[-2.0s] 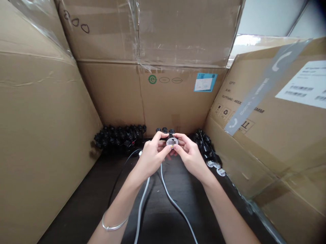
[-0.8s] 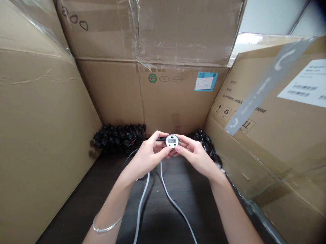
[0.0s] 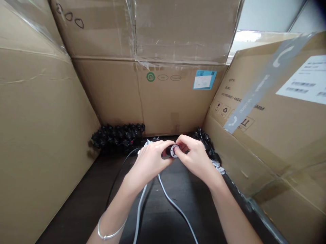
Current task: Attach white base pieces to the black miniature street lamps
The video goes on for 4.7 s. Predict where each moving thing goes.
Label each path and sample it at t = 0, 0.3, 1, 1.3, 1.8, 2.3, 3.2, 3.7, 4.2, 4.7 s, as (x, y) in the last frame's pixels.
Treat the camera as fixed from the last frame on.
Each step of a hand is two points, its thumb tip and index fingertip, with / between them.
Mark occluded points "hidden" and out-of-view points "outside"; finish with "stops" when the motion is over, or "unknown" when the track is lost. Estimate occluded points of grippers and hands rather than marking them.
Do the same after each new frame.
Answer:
black three-lantern miniature street lamp: (166, 151) (166, 152) (165, 147) (165, 149) (165, 149) (165, 150) (168, 151) (169, 145) (169, 139) (174, 130)
white round base piece: (174, 151) (175, 153) (185, 147) (179, 149) (179, 149) (179, 149) (178, 150) (177, 144) (177, 143) (175, 145)
left hand: (169, 157)/(177, 148) (167, 159)/(172, 151) (169, 155)/(173, 142) (170, 156)/(173, 151) (170, 156)/(172, 153) (171, 157)/(173, 152) (176, 157)/(177, 143) (180, 151)/(178, 137) (176, 146)/(178, 131) (174, 145)/(174, 136)
right hand: (178, 147)/(178, 151) (177, 151)/(176, 154) (187, 143)/(187, 144) (182, 146)/(180, 147) (181, 147)/(180, 149) (181, 147)/(179, 147) (178, 146)/(180, 147) (177, 141)/(177, 137) (178, 141)/(178, 136) (178, 144)/(182, 138)

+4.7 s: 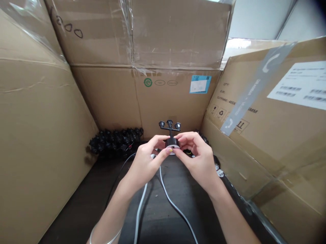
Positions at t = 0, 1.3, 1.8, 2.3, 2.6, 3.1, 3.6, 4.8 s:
black three-lantern miniature street lamp: (171, 135) (171, 139) (167, 152) (167, 152) (168, 152) (169, 140) (170, 136) (171, 138)
white round base piece: (173, 149) (175, 150) (173, 156) (174, 155) (174, 156) (170, 153) (171, 151) (171, 150)
left hand: (171, 149)/(172, 140) (174, 158)/(174, 146) (177, 165)/(178, 145) (177, 164)/(179, 147) (178, 164)/(180, 147) (169, 154)/(171, 138) (169, 152)/(166, 146) (172, 149)/(167, 146)
right hand: (175, 148)/(179, 143) (176, 149)/(179, 144) (176, 153)/(169, 155) (178, 152)/(170, 155) (177, 152)/(167, 154) (179, 154)/(177, 139) (176, 152)/(173, 145) (175, 148)/(173, 147)

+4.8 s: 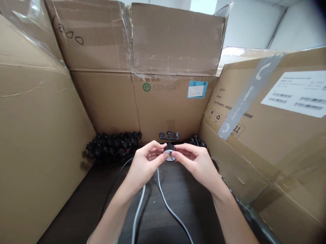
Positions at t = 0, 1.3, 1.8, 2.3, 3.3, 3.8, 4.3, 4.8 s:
black three-lantern miniature street lamp: (169, 143) (168, 144) (164, 139) (165, 137) (167, 147) (169, 142) (168, 137) (172, 126)
left hand: (170, 154)/(166, 151) (170, 156)/(167, 149) (169, 153)/(166, 145) (170, 154)/(168, 144) (168, 151)/(165, 154) (167, 151)/(167, 149) (167, 155)/(170, 152) (164, 161)/(175, 153)
right hand: (173, 153)/(171, 152) (171, 155)/(167, 148) (172, 155)/(167, 138) (174, 156)/(168, 138) (171, 155)/(168, 148) (173, 155)/(168, 143) (177, 153)/(169, 141) (184, 160)/(177, 141)

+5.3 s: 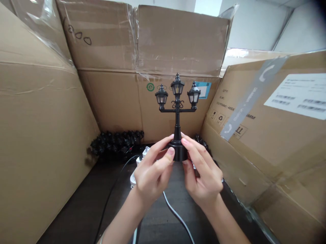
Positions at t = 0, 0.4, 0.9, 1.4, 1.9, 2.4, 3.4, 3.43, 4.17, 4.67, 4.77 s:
black three-lantern miniature street lamp: (178, 122) (166, 127) (105, 121) (71, 161) (81, 166) (82, 167) (84, 165) (84, 165) (83, 165) (85, 159) (85, 159)
left hand: (168, 160)/(179, 154) (164, 145)/(162, 137) (112, 136)/(105, 130) (89, 168)/(82, 166) (93, 177)/(88, 177) (93, 177)/(88, 178) (96, 174)/(88, 177) (96, 174)/(88, 178) (96, 174)/(88, 179) (101, 155)/(103, 160) (127, 146)/(131, 152)
right hand: (186, 158)/(182, 140) (174, 153)/(171, 141) (173, 151)/(168, 139) (180, 149)/(175, 140) (182, 151)/(174, 147) (179, 156)/(172, 153) (184, 156)/(178, 152) (184, 156)/(178, 152) (225, 142)/(218, 141) (210, 142)/(209, 142) (204, 148)/(204, 148)

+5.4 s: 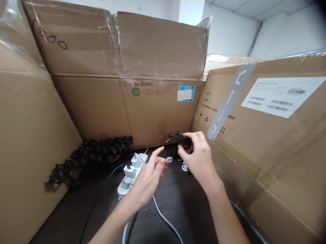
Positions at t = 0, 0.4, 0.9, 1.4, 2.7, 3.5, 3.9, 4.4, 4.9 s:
black miniature street lamp missing one lantern: (182, 140) (163, 149) (161, 151) (151, 146) (168, 174) (154, 142) (150, 139) (159, 144) (169, 150)
white round base piece: hidden hidden (204, 184) (169, 142) (157, 151) (165, 145) (160, 146) (166, 141) (165, 143)
left hand: (162, 158)/(164, 149) (166, 148)/(166, 147) (156, 148)/(162, 151) (154, 152)/(156, 145) (156, 169)/(154, 167) (146, 155)/(147, 144) (143, 156)/(146, 139) (161, 163)/(157, 143) (171, 171)/(173, 150)
right hand: (181, 146)/(181, 136) (202, 168)/(198, 160) (206, 186)/(203, 181) (178, 144)/(168, 139) (164, 149)/(162, 147) (171, 142)/(168, 137) (165, 143)/(162, 140) (171, 140)/(169, 136) (171, 140)/(169, 137)

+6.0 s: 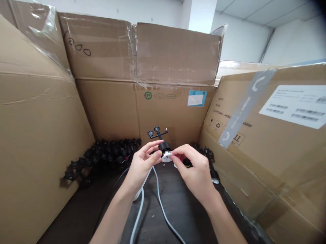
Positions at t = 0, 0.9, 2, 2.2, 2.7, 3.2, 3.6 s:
black miniature street lamp missing one lantern: (161, 140) (165, 144) (166, 142) (166, 144) (166, 145) (167, 148) (169, 148)
left hand: (163, 151)/(163, 141) (166, 153)/(167, 144) (167, 155)/(169, 145) (166, 154)/(168, 145) (164, 151)/(166, 145) (167, 155)/(170, 145) (170, 160)/(172, 144)
right hand: (174, 155)/(172, 157) (174, 153)/(179, 152) (172, 155)/(167, 149) (170, 154)/(166, 150) (168, 160)/(165, 147) (170, 158)/(167, 147) (170, 160)/(170, 148)

